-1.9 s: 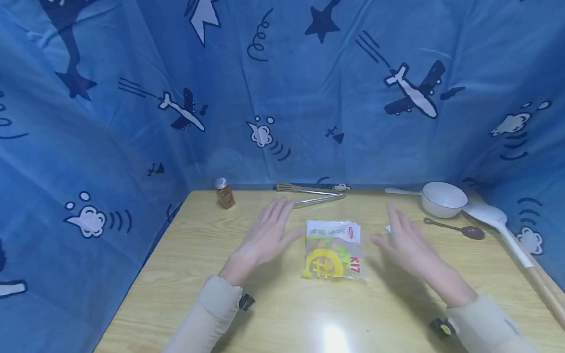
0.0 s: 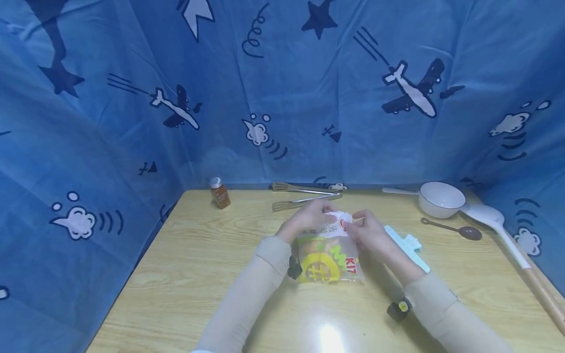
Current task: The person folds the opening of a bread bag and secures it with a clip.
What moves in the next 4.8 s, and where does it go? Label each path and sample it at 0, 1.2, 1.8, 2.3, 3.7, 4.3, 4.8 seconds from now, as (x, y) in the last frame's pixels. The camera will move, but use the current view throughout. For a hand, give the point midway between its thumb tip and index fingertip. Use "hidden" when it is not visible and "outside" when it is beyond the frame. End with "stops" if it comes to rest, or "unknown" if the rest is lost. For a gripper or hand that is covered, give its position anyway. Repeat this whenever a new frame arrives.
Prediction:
clear bread bag with white and yellow print: (328, 250) (325, 231) (328, 216) (332, 216) (339, 223) stops
left hand: (334, 213) (328, 203) (327, 190) (329, 191) (328, 197) stops
right hand: (346, 218) (346, 207) (348, 201) (348, 193) stops

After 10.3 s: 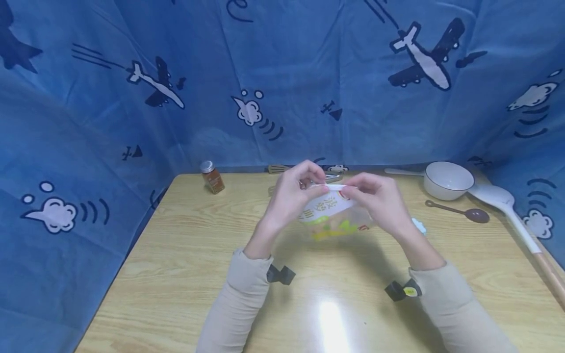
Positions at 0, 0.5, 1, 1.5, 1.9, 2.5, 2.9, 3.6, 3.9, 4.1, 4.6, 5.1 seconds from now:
clear bread bag with white and yellow print: (332, 213) (331, 212) (339, 212) (336, 209) (334, 203) (326, 208) (324, 203) (326, 208) (327, 209) stops
light blue bag clip: (418, 228) (418, 228) (418, 228) (418, 228) (418, 228) (418, 228) (418, 228) (418, 228) (417, 238) (418, 238) (397, 215) (385, 204)
right hand: (339, 188) (341, 192) (346, 189) (346, 186) (342, 186) (337, 191) (361, 187) (409, 221) (408, 224) (406, 222) (391, 203) (378, 194)

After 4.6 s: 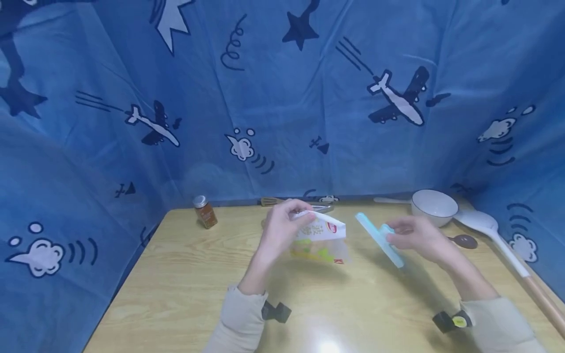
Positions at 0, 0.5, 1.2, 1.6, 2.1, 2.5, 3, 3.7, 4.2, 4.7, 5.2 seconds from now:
light blue bag clip: (381, 239) (366, 228) (354, 235) (348, 237) (347, 236) (343, 236) (338, 234) (328, 227) (323, 221) (330, 218) (340, 209)
left hand: (313, 212) (313, 213) (314, 215) (314, 216) (316, 217) (315, 215) (319, 216) (319, 214) (316, 209) (313, 202) (298, 208)
right hand: (381, 229) (367, 220) (358, 224) (355, 225) (353, 224) (351, 223) (346, 223) (337, 211) (337, 227) (339, 221) (343, 216)

